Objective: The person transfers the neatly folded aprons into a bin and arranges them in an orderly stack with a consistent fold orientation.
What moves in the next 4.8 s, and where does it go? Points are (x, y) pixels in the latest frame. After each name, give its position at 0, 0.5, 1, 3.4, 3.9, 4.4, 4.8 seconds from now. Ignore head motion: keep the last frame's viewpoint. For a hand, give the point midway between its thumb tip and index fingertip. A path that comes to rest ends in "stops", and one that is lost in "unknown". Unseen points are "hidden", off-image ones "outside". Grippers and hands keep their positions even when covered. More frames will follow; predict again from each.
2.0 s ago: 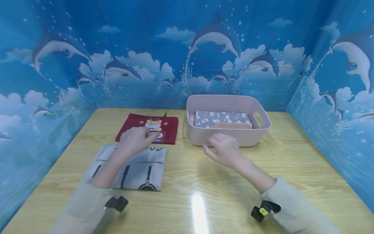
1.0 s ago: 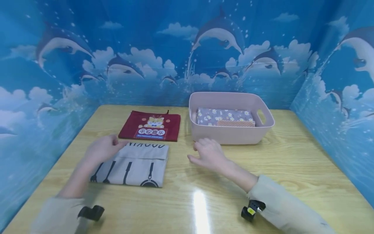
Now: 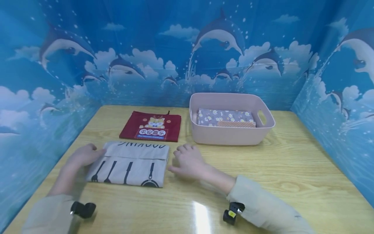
white apron with utensil print: (131, 163) (131, 163) (132, 164) (138, 157) (146, 156) (148, 152) (151, 144)
left hand: (98, 149) (101, 153) (100, 153) (105, 150) (109, 148) (111, 144) (113, 135)
right hand: (170, 161) (166, 164) (163, 158) (170, 151) (179, 151) (184, 146) (189, 138)

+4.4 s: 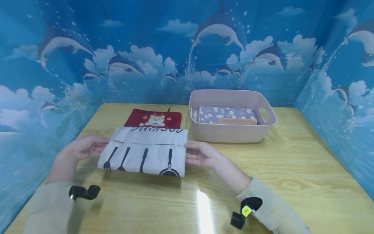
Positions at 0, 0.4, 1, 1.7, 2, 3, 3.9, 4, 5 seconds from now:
white apron with utensil print: (146, 150) (149, 142) (163, 128) (184, 123) (197, 119) (220, 114) (229, 107) (229, 107) (227, 118)
left hand: (110, 142) (112, 134) (126, 116) (148, 111) (160, 109) (184, 105) (193, 100) (193, 100) (193, 96)
right hand: (183, 144) (188, 136) (204, 125) (224, 118) (236, 115) (258, 109) (263, 100) (263, 99) (267, 97)

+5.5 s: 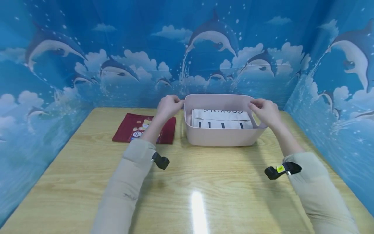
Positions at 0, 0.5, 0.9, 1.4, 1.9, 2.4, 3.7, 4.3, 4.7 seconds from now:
left hand: (182, 104) (174, 108) (166, 117) (152, 120) (137, 119) (124, 119) (119, 127) (121, 128) (121, 126)
right hand: (250, 102) (241, 104) (228, 115) (206, 119) (185, 119) (168, 119) (163, 125) (165, 128) (166, 124)

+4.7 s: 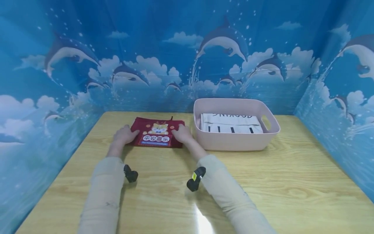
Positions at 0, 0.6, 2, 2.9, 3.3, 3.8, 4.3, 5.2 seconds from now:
red apron with cartoon dog: (157, 132) (157, 133) (147, 144) (150, 152) (150, 156) (152, 153) (149, 150) (160, 148)
left hand: (132, 129) (131, 128) (118, 140) (119, 142) (119, 144) (118, 141) (113, 136) (119, 132)
right hand: (175, 127) (180, 126) (170, 138) (173, 139) (175, 141) (179, 138) (179, 134) (188, 129)

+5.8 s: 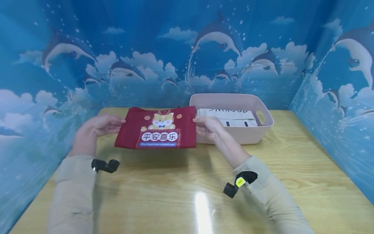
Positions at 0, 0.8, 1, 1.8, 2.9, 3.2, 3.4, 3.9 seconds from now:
red apron with cartoon dog: (158, 128) (175, 123) (180, 122) (194, 119) (214, 116) (217, 115) (218, 115) (223, 112)
left hand: (126, 120) (141, 113) (146, 113) (160, 111) (180, 108) (183, 108) (185, 107) (190, 105)
right hand: (193, 119) (209, 114) (214, 115) (228, 112) (246, 108) (249, 108) (250, 107) (254, 105)

